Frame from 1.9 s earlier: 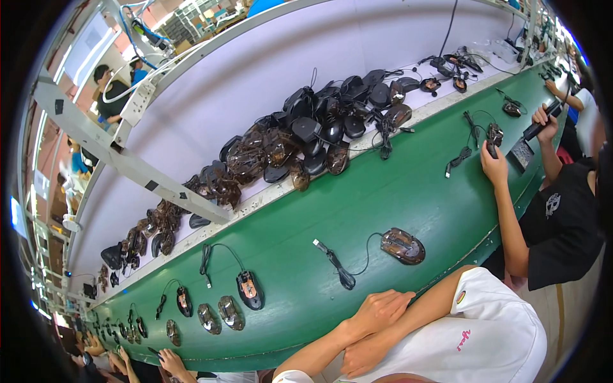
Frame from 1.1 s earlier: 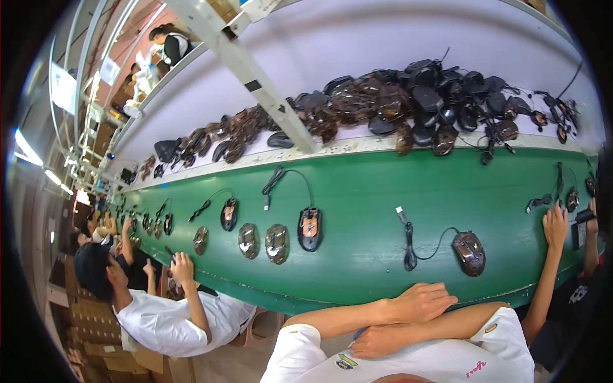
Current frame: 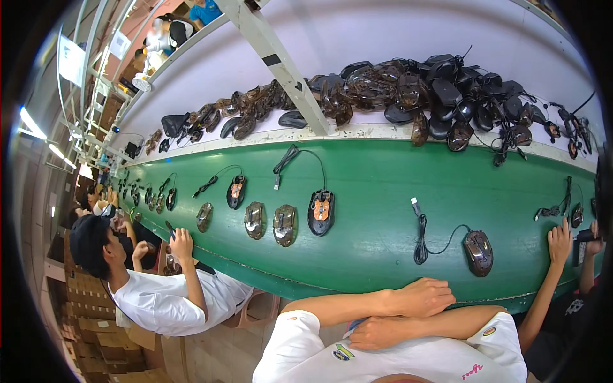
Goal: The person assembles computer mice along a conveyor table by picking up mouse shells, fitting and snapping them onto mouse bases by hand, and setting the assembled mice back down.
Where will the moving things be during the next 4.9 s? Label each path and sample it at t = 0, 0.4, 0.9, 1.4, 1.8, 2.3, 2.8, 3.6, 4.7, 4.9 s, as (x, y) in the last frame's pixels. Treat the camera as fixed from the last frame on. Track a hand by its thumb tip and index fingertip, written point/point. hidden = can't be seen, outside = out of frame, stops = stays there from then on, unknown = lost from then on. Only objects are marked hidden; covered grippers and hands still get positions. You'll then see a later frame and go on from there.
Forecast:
left hand: (445, 303)/(448, 301) (445, 304)/(444, 304) (443, 303)/(445, 303) (442, 305)/(442, 304) (442, 305)/(439, 305) (442, 305)/(441, 305) (441, 305)/(442, 304) (442, 308)/(444, 307) (439, 305)/(432, 306) (437, 306)/(438, 304)

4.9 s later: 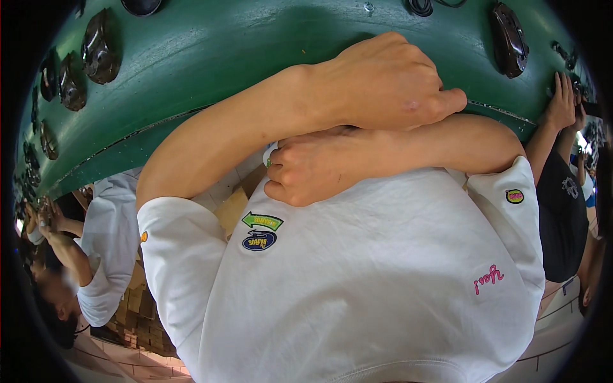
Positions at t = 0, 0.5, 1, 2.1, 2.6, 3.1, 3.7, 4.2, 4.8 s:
left hand: (418, 97)/(422, 95) (490, 171)/(482, 161) (476, 369)/outside unknown
right hand: (289, 176)/(298, 176) (279, 178)/(286, 175) (278, 190)/(281, 185) (268, 182)/(267, 174) (274, 173)/(274, 168) (271, 168)/(271, 163) (271, 169)/(276, 158) (267, 175)/(275, 164) (271, 175)/(278, 168)

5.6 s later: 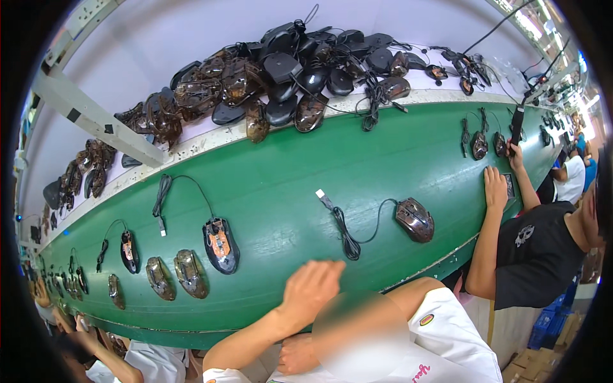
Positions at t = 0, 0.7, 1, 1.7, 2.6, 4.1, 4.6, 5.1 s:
left hand: (334, 275)/(341, 267) (325, 275)/(334, 271) (324, 275)/(334, 271) (327, 276)/(338, 268) (343, 274)/(349, 264) (343, 281)/(349, 265) stops

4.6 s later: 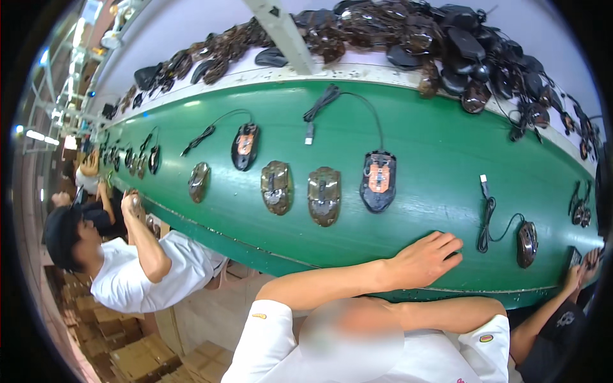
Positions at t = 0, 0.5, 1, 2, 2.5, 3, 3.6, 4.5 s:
translucent smoky-brown mouse top shell: (324, 196) (324, 196) (324, 196) (324, 196) (324, 196) (324, 196) (331, 191) (392, 178)
right hand: (344, 324)/(348, 321) (345, 322)/(349, 320) (339, 321)/(343, 320) (337, 323)/(341, 321) (337, 322)/(342, 322) (325, 337)/(325, 335) (333, 222)/(319, 203) (390, 199)/(388, 158)

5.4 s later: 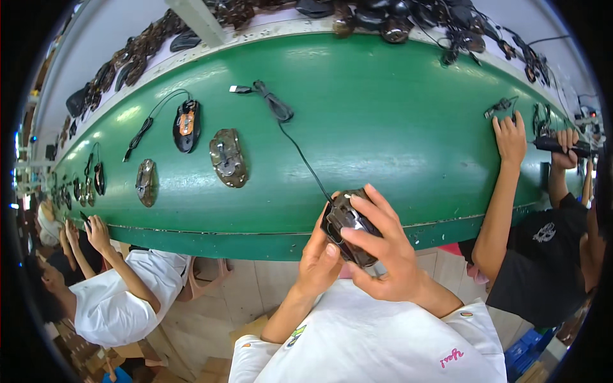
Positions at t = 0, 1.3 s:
translucent smoky-brown mouse top shell: (354, 227) (370, 232)
black wired mouse base with orange circuit board: (349, 231) (365, 237)
left hand: (335, 245)/(337, 200) (352, 252)/(341, 200)
right hand: (353, 262)/(344, 227) (369, 266)/(368, 248)

